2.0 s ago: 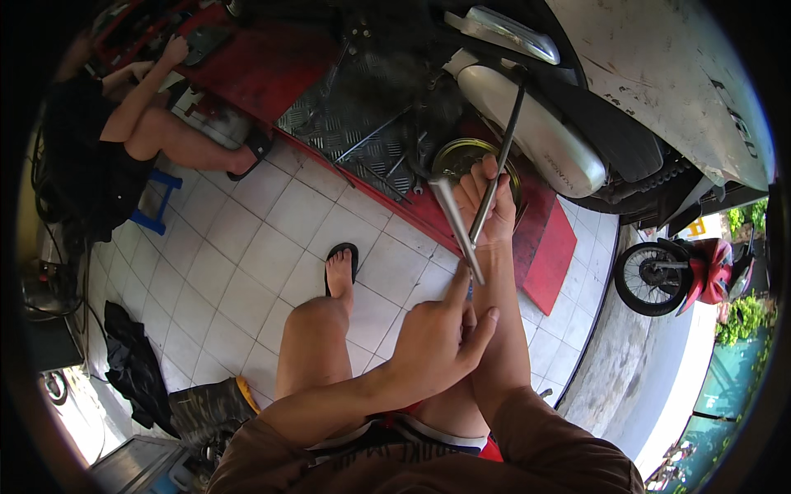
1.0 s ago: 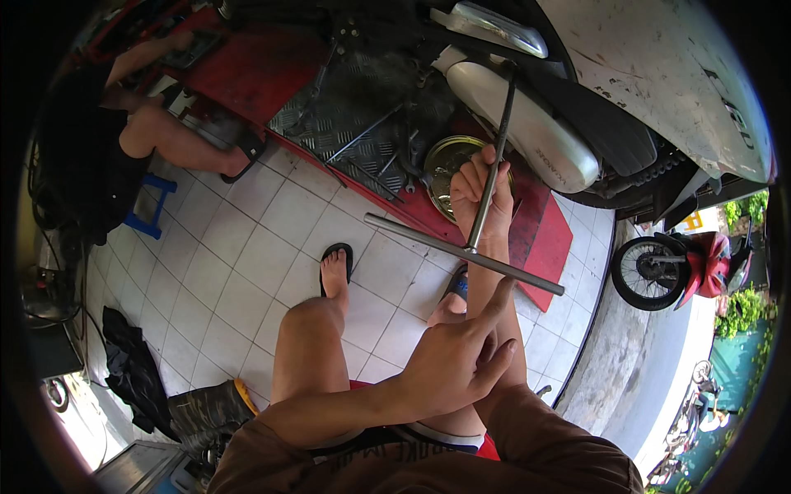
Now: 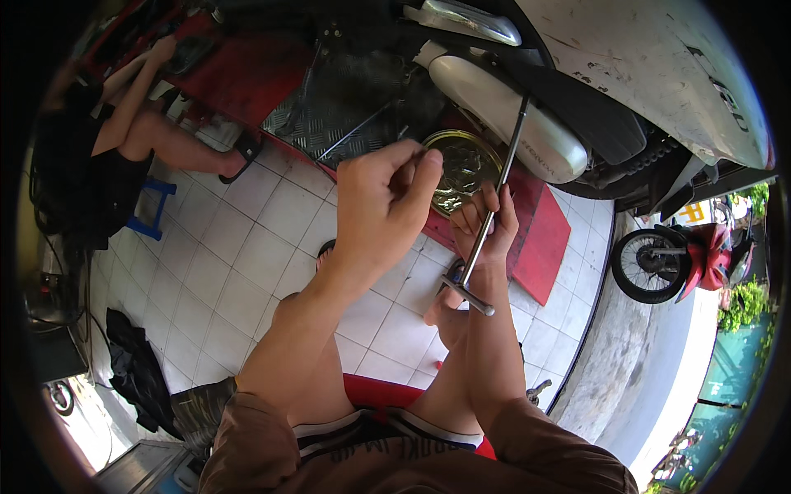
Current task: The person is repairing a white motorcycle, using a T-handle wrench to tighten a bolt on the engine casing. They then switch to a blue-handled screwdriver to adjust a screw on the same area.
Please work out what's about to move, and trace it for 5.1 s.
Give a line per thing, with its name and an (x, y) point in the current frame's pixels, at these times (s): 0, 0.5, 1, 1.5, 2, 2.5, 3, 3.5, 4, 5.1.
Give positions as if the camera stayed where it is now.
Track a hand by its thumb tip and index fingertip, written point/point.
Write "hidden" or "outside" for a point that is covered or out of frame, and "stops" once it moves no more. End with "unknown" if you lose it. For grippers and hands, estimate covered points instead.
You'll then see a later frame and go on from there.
metal T-handle wrench: (493, 212) (536, 223) (536, 226) (525, 218) (468, 173) (434, 150) (394, 141) (384, 147) (360, 140) (357, 133)
left hand: (435, 167)/(427, 183) (498, 69)/(480, 64) (486, 133)/(471, 134) (500, 302)/(471, 284) (474, 267)/(433, 258) (445, 240)/(405, 219) (398, 201)/(350, 184) (392, 213)/(345, 185) (380, 196)/(334, 169) (327, 146)/(386, 184)
right hand: (510, 183)/(497, 209) (545, 206)/(537, 235) (549, 204)/(540, 232) (540, 188)/(529, 215) (473, 156)/(440, 140) (441, 119)/(421, 100) (409, 136)/(386, 121) (391, 143)/(370, 154) (374, 126)/(351, 135) (356, 158)/(339, 149)

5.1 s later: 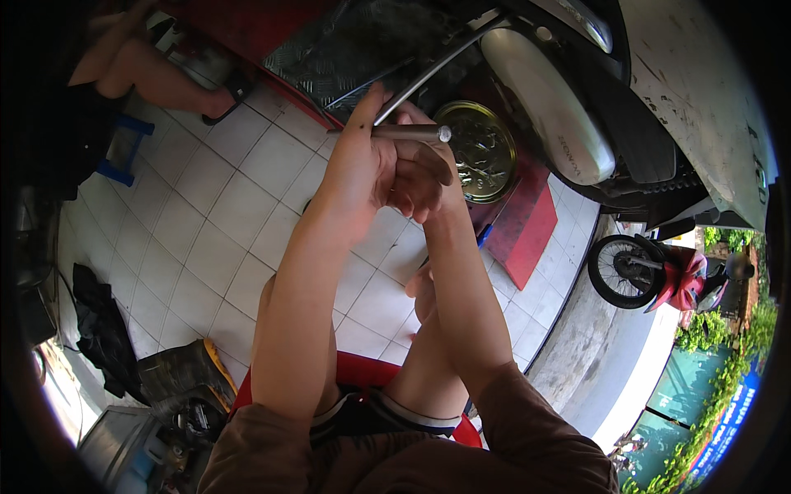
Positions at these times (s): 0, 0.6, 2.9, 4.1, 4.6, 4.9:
metal T-handle wrench: (414, 86) (444, 96) hidden (416, 71) (417, 95) (428, 86)
red plastic chair: (366, 374) (366, 374) (366, 374) (377, 375) (371, 367) (382, 367)
left hand: (377, 93)/(438, 153) (435, 228)/(440, 179) (361, 94)/(358, 85) (376, 118)/(370, 123) (371, 154)/(365, 152) (398, 142)/(391, 156)
right hand: (406, 115)/(382, 100) (439, 109)/(411, 112) (499, 393)/(486, 393) (482, 433)/(476, 448) (492, 405)/(491, 423) (497, 399)/(497, 413)

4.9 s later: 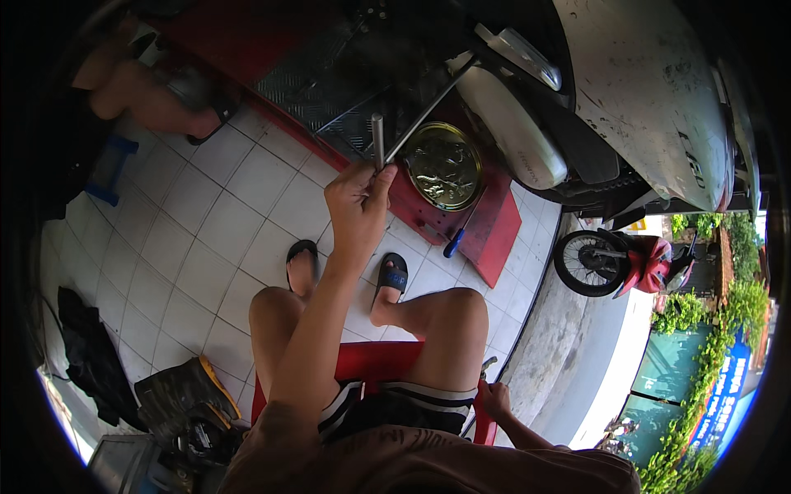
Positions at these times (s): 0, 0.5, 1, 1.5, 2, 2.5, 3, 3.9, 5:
metal T-handle wrench: (415, 123) (414, 132) (421, 136) (422, 134) (408, 139) (414, 138) (420, 126) (413, 142) (430, 140)
red plastic chair: (377, 364) (363, 375) stops
left hand: (394, 169)/(386, 179) (391, 170)/(389, 184) (392, 179)/(400, 200) (375, 213)/(372, 186) (371, 199)/(358, 145) (397, 224)/(383, 173) (405, 218)/(412, 175) (381, 197)/(358, 154) (364, 186)/(360, 176)
right hand: (484, 382)/(485, 396) (487, 349)/(488, 354) (405, 160)/(385, 159) (423, 156)/(399, 156) (413, 147)/(396, 145) (424, 142)/(405, 139) (421, 138)/(404, 131) (437, 126)/(412, 134) (453, 119)/(433, 125)

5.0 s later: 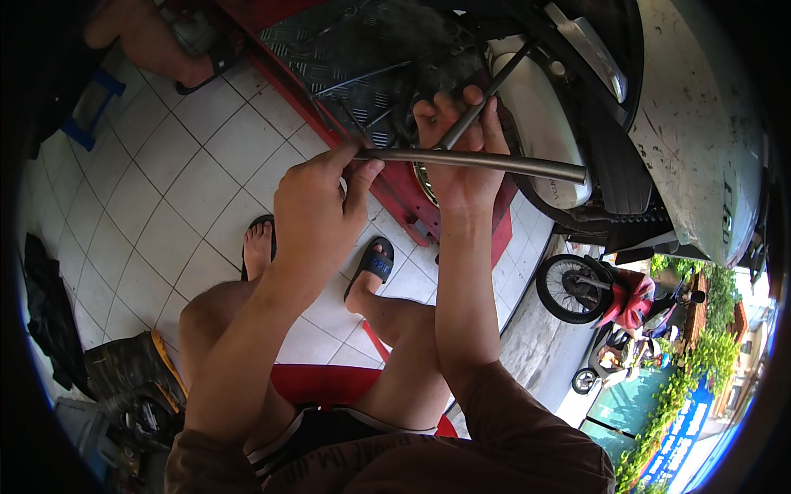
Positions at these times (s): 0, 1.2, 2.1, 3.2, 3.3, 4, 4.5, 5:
metal T-handle wrench: (470, 117) (463, 100) (451, 109) (429, 194) (434, 201) (442, 216) (447, 199) (468, 204)
left hand: (370, 160)/(366, 146) (423, 204)/(409, 135) (385, 160)/(372, 176) (518, 55)/(508, 41) (524, 46)/(513, 30) (446, 142)/(435, 143) (396, 195)/(396, 196) (435, 282)/(396, 280)
right hand: (502, 99)/(478, 99) (473, 97)/(453, 93) (460, 102)/(435, 108) (397, 207)/(399, 217) (403, 213)/(406, 218) (421, 233)/(412, 223) (429, 201)/(424, 207) (438, 186)/(424, 204)

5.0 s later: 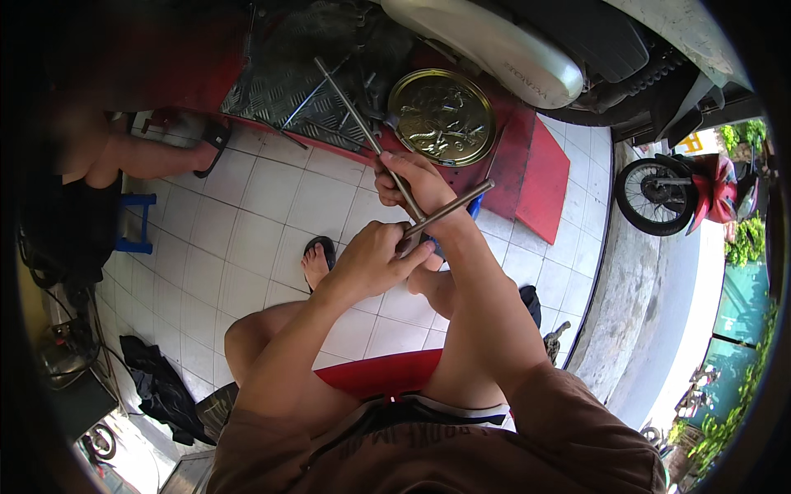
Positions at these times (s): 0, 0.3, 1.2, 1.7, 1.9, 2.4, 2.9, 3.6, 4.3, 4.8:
metal T-handle wrench: (383, 158) (405, 181) (389, 203) (380, 189) (396, 180) (340, 175) (318, 115) stops
blue-handled screwdriver: (484, 180) (484, 180) (484, 180) (484, 180) (484, 180) (484, 180) (484, 181) (482, 183) (462, 201) (444, 113)
left hand: (432, 245)/(400, 257) (436, 255)/(392, 257) (382, 233)/(377, 229) (389, 218)/(381, 217) (394, 227)/(380, 224) (398, 259)/(382, 251) (378, 259)/(381, 248) (395, 246)/(379, 240) (475, 222)/(450, 220) (457, 187)/(440, 181)
right hand: (385, 152)/(380, 176) (413, 150)/(421, 178) (438, 155)/(441, 193) (410, 162)/(410, 177) (404, 176)/(408, 185) (354, 179)/(353, 181) (333, 123)/(345, 112) (487, 186)/(502, 198) (477, 243)/(473, 234) (463, 143)/(451, 134)

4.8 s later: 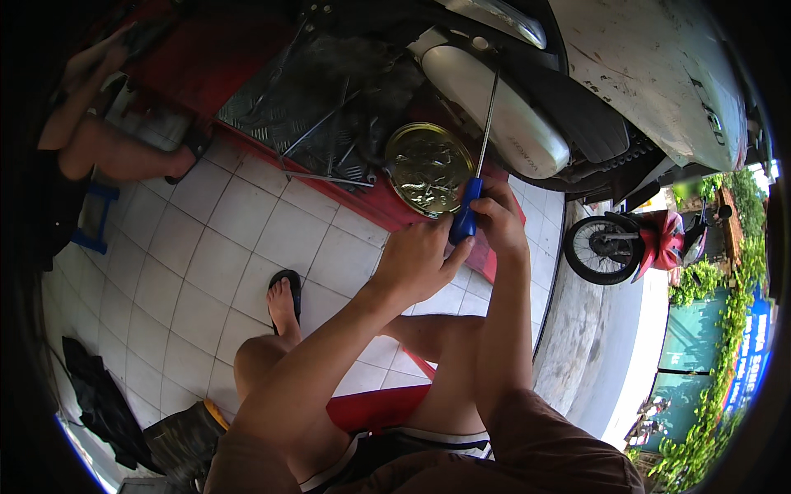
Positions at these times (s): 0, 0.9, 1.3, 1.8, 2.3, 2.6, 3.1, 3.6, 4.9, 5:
blue-handled screwdriver: (476, 179) (478, 171) (478, 171) (482, 167) (495, 157) (491, 151) (485, 135) (423, 186) (472, 141) (474, 144)
left hand: (468, 242)/(449, 235) (461, 233)/(444, 228) (463, 233)/(444, 230) (466, 236)/(448, 199) (483, 243)/(471, 196) (481, 232)/(459, 189) (467, 169)/(477, 192) (232, 308)/(230, 312) (454, 193)/(433, 210) (432, 173)/(449, 210)
right hand: (472, 203)/(461, 194) (473, 194)/(461, 184) (473, 195)/(460, 186) (478, 190)/(463, 186) (491, 171)/(478, 172) (493, 167)/(472, 162) (507, 136)/(469, 119) (483, 147)/(443, 115) (481, 154)/(446, 134) (477, 159)/(443, 134)

